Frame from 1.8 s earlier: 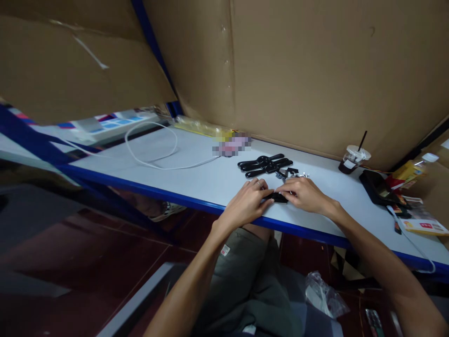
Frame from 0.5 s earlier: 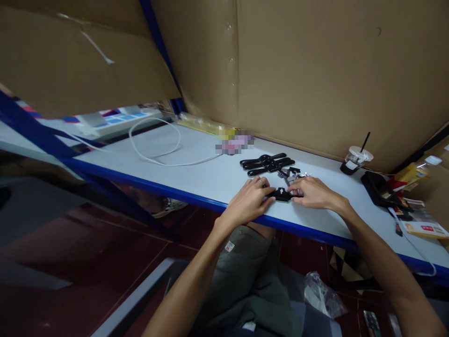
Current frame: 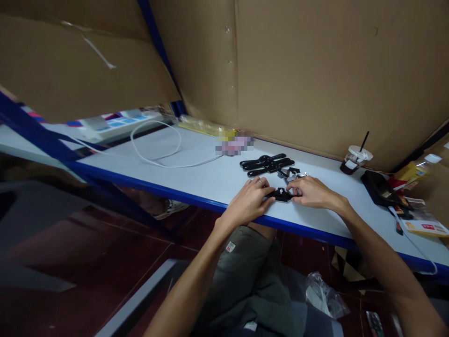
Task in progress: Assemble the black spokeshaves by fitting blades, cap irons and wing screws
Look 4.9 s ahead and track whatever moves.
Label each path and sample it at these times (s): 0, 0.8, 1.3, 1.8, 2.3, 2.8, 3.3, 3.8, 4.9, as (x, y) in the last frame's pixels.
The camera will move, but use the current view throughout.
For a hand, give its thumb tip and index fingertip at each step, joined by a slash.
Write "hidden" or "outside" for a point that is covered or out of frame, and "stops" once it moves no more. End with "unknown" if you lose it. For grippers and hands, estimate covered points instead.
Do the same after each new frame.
black spokeshave: (281, 195) (281, 196) (281, 196) (280, 196) (281, 196) (284, 197) (290, 190) (320, 167) (318, 167)
silver wing screw: (281, 191) (281, 191) (281, 191) (282, 191) (282, 192) (282, 192) (288, 186) (319, 163) hidden
left hand: (273, 198)/(276, 192) (273, 195)/(279, 190) (273, 196)/(278, 191) (273, 196)/(278, 191) (272, 191)/(277, 186) (265, 187)/(272, 183) (259, 181)/(266, 175) (267, 184)/(263, 176) unknown
right hand: (298, 197)/(291, 197) (286, 191)/(278, 189) (280, 192)/(282, 191) (279, 190)/(283, 191) (290, 176)/(293, 182) (294, 206)/(299, 202) (300, 192)/(299, 191) (321, 175)/(323, 170) (310, 174)/(311, 168)

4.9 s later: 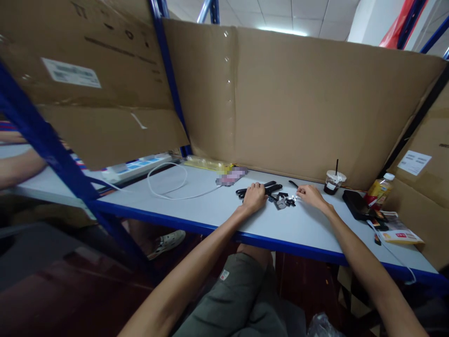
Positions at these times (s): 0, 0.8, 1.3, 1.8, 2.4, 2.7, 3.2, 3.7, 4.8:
black spokeshave: hidden (261, 209) (273, 217) stops
slotted steel blade: hidden hidden hidden hidden hidden (280, 202) (272, 211) (272, 215) (272, 215)
right hand: (296, 196)/(298, 191) (292, 197)/(293, 193) (292, 197)/(293, 192) (292, 194)/(293, 189) (284, 199)/(286, 196) (280, 200)/(282, 197) (272, 208)/(275, 209) (271, 210)/(270, 208) (280, 199)/(281, 196)

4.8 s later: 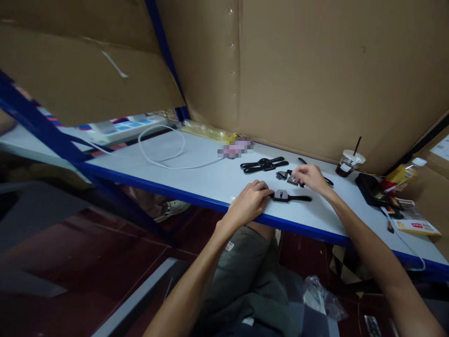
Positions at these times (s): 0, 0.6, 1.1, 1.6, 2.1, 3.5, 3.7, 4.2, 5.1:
black cap iron: hidden (300, 182) (288, 184) (281, 195) stops
silver wing screw: hidden hidden hidden hidden (309, 174) (282, 190) stops
right hand: (289, 177)/(290, 174) (301, 180)/(304, 176) (289, 181)/(291, 181) (281, 191)/(283, 192) (307, 171)/(309, 167) (280, 188)/(282, 190) (280, 190)/(282, 191) (278, 189)/(281, 190) (279, 188)/(278, 190)

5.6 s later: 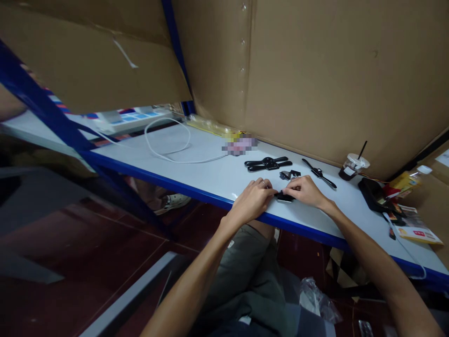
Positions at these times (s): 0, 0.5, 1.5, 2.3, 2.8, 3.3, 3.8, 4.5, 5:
right hand: (284, 189)/(287, 197) (284, 188)/(286, 196) (283, 186)/(286, 195) (298, 201)/(288, 197) (298, 199)/(288, 193) (296, 193)/(284, 189) (299, 195)/(292, 199) (299, 194)/(289, 193) (300, 200)/(288, 196)

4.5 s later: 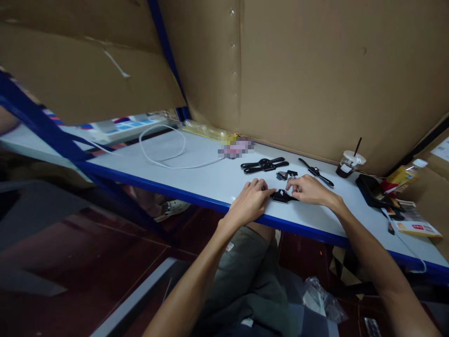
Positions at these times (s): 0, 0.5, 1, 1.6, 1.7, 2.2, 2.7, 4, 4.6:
black spokeshave: (281, 196) (282, 196) (281, 196) (281, 196) (281, 196) (282, 196) (281, 196) (279, 195) (327, 198)
black cap iron: (281, 196) (281, 196) (281, 196) (281, 196) (281, 196) (281, 196) (281, 196) hidden (326, 198)

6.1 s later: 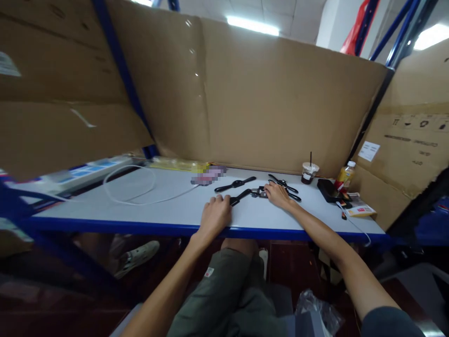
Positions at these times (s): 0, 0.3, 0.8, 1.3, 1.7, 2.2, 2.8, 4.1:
black spokeshave: (234, 200) (234, 213) (256, 212) (248, 208) stops
slotted steel blade: hidden hidden hidden (260, 193) (263, 194) (264, 187) (249, 205) (249, 206)
black cap iron: hidden hidden (254, 198) (254, 198) (254, 198) (254, 198) (254, 198) (263, 202)
left hand: (234, 206)/(230, 198) (227, 216)/(232, 208) (249, 212)/(258, 209) (238, 211)/(250, 205) (239, 210)/(252, 204) (235, 205)/(237, 207) stops

